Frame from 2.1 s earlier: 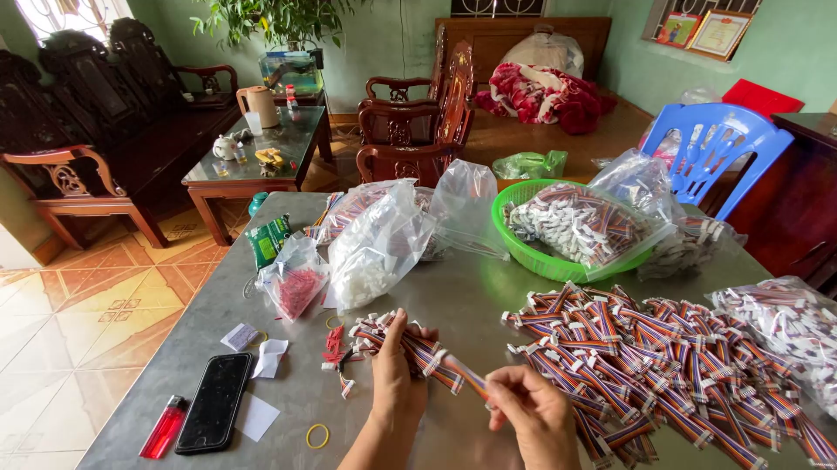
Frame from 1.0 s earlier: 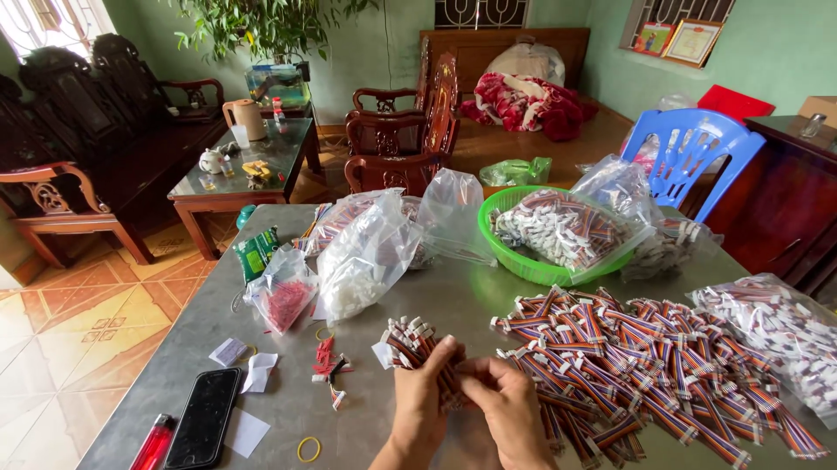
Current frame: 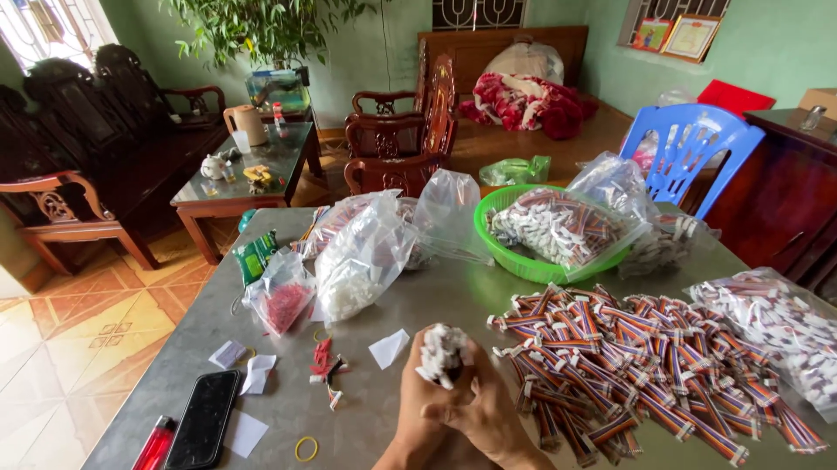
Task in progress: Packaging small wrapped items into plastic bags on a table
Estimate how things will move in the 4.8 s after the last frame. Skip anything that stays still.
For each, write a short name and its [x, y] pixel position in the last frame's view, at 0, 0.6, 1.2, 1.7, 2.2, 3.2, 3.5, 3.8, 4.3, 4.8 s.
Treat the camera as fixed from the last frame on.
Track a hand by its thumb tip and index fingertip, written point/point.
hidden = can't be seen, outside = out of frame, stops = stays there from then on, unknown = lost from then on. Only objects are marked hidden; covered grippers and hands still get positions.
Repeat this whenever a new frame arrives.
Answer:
bundle of ribbon cables: [442, 356] [483, 359] [485, 358] [504, 380] [627, 463] hidden hidden [389, 380] [388, 352] [388, 352]
clear zip bag: [449, 217] [449, 217] [461, 215] [511, 167] [487, 342] [504, 427] [481, 423] [446, 394] [425, 371] [430, 362]
single ribbon cable: hidden hidden hidden [473, 258] [473, 258] [473, 258] [473, 258] [473, 258] [467, 259] [454, 275]
left hand: [477, 365]/[450, 333] [434, 392]/[411, 383] [447, 262]/[451, 228] [445, 218]/[476, 194] [477, 446]/[496, 374] outside/[560, 452] outside/[539, 440] [454, 435]/[421, 370] [407, 416]/[402, 352] [415, 417]/[415, 364]
right hand: [424, 413]/[444, 337] [445, 357]/[447, 372] [444, 361]/[455, 368] [459, 374]/[466, 380] outside/[565, 461] unknown

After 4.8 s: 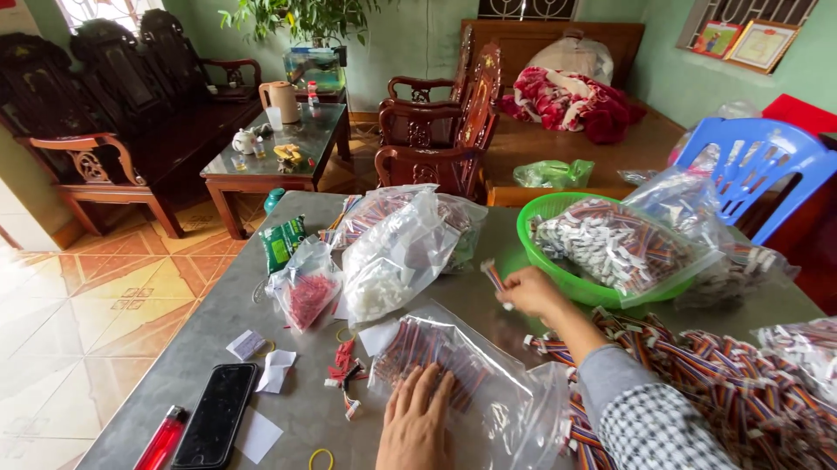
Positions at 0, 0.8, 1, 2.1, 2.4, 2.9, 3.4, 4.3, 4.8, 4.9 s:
single ribbon cable: [496, 282] hidden hidden outside outside [414, 453] outside outside outside outside
left hand: [444, 434]/[450, 376] outside/[483, 438] outside [370, 455]/[378, 424] [379, 459]/[388, 439] [376, 446]/[381, 431] [467, 469]/[469, 452] outside/[463, 457] outside outside/[458, 467]
right hand: [501, 298]/[505, 300] outside outside [332, 348]/[339, 352] [344, 340]/[348, 347] [461, 379]/[461, 385] [514, 460]/[502, 454] outside/[459, 464] outside outside/[444, 467]

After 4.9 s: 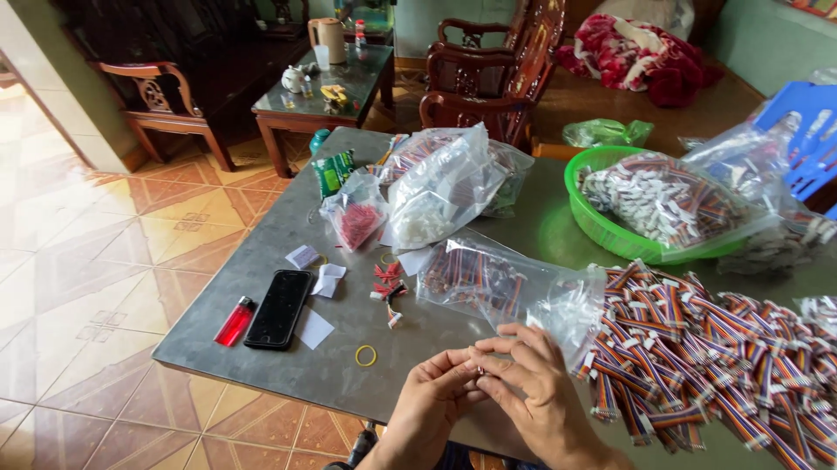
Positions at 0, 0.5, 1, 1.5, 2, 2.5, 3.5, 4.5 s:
single ribbon cable: [477, 369] [495, 368] [510, 367] [491, 363] [487, 361] [487, 360] hidden hidden
black wire tool with white connectors: [392, 307] [394, 318] [441, 246] [509, 365] [497, 363] [499, 363] [387, 298] [384, 302]
left hand: [477, 362]/[483, 360] [480, 364]/[480, 360] [483, 357]/[484, 356] [484, 356]/[488, 352] [484, 361]/[486, 354] [481, 359]/[484, 353] [438, 349]/[444, 352] [624, 417]/[631, 398]
right hand: [482, 378]/[474, 352] [385, 307]/[406, 295] [441, 262]/[431, 245] [506, 366]/[525, 378] [495, 366]/[512, 381] [495, 368]/[514, 384] [387, 307]/[394, 306] [628, 399]/[680, 362]

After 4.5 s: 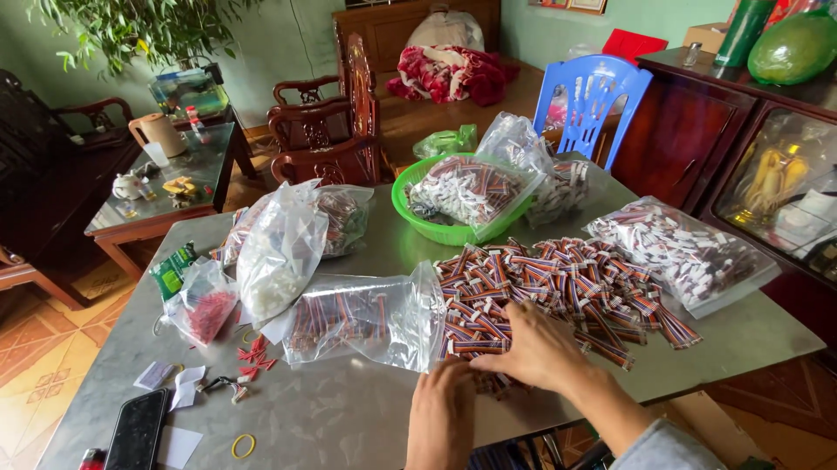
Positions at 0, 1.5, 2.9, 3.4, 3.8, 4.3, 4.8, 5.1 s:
clear zip bag: [366, 320] [366, 320] [364, 321] [400, 342] [401, 347] [415, 346] [400, 343] [368, 339]
bundle of ribbon cables: [504, 352] [533, 234] [422, 330] [404, 336] [390, 340] [375, 345] [362, 344] hidden
left hand: [471, 383]/[474, 364] [453, 373]/[455, 377] [406, 329]/[401, 307] [445, 380]/[461, 353] [424, 415]/[378, 357] [389, 392]/[339, 341] [375, 393]/[320, 340] [346, 382]/[314, 342]
right hand: [474, 365]/[505, 316] [505, 248]/[506, 242] [438, 352]/[444, 355] unknown

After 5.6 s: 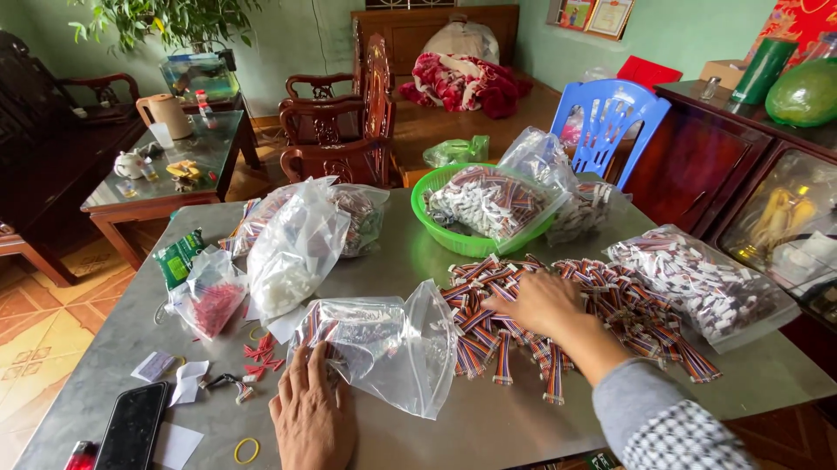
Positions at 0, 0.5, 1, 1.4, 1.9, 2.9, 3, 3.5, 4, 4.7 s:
bundle of ribbon cables: hidden [508, 304] [502, 298] [495, 294] [483, 284] [509, 249] [523, 231] [543, 260] [519, 320] [561, 272]
left hand: [343, 382]/[322, 343] [345, 381]/[323, 343] [345, 381]/[323, 343] [345, 385]/[323, 344] [348, 383]/[326, 344] [351, 383]/[328, 342] [351, 383]/[328, 342] [386, 385]/[370, 350] [544, 317]/[537, 302] [473, 359]/[460, 329]
right hand: [482, 305]/[530, 304] [462, 318]/[504, 286] [475, 306]/[512, 292] [470, 315]/[495, 283] [487, 294]/[494, 289] [491, 250]/[488, 242] [503, 234]/[499, 232] [510, 275]/[514, 275] [499, 333]/[494, 322] [539, 269]/[530, 263]

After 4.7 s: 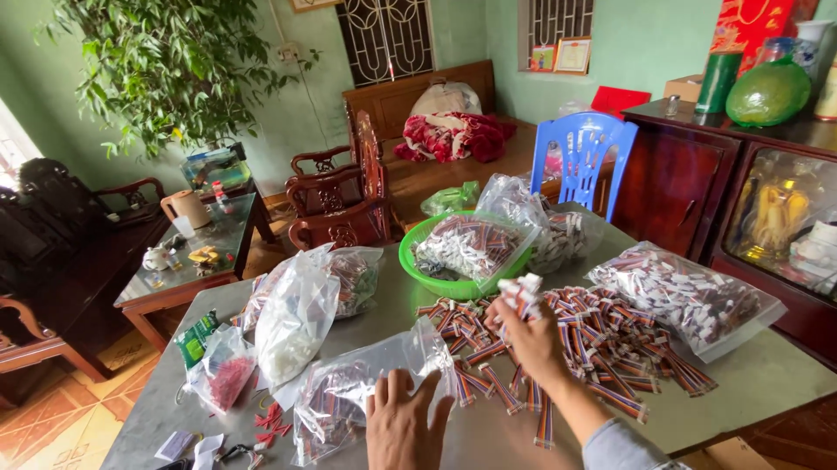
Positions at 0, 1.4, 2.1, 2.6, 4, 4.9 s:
clear zip bag: [370, 389] [371, 398] [382, 396] [390, 403] [372, 386] [372, 386]
bundle of ribbon cables: [521, 305] [465, 370] [411, 377] [376, 389] hidden hidden
left hand: [452, 401]/[436, 373] [426, 402]/[412, 349] [354, 434]/[313, 401] [359, 437]/[327, 408] [378, 435]/[331, 397] [376, 442]/[332, 399]
right hand: [500, 306]/[493, 301] [455, 382]/[448, 362] [390, 381]/[389, 384] [362, 384]/[379, 387] [447, 347]/[436, 340] [405, 354]/[451, 309]

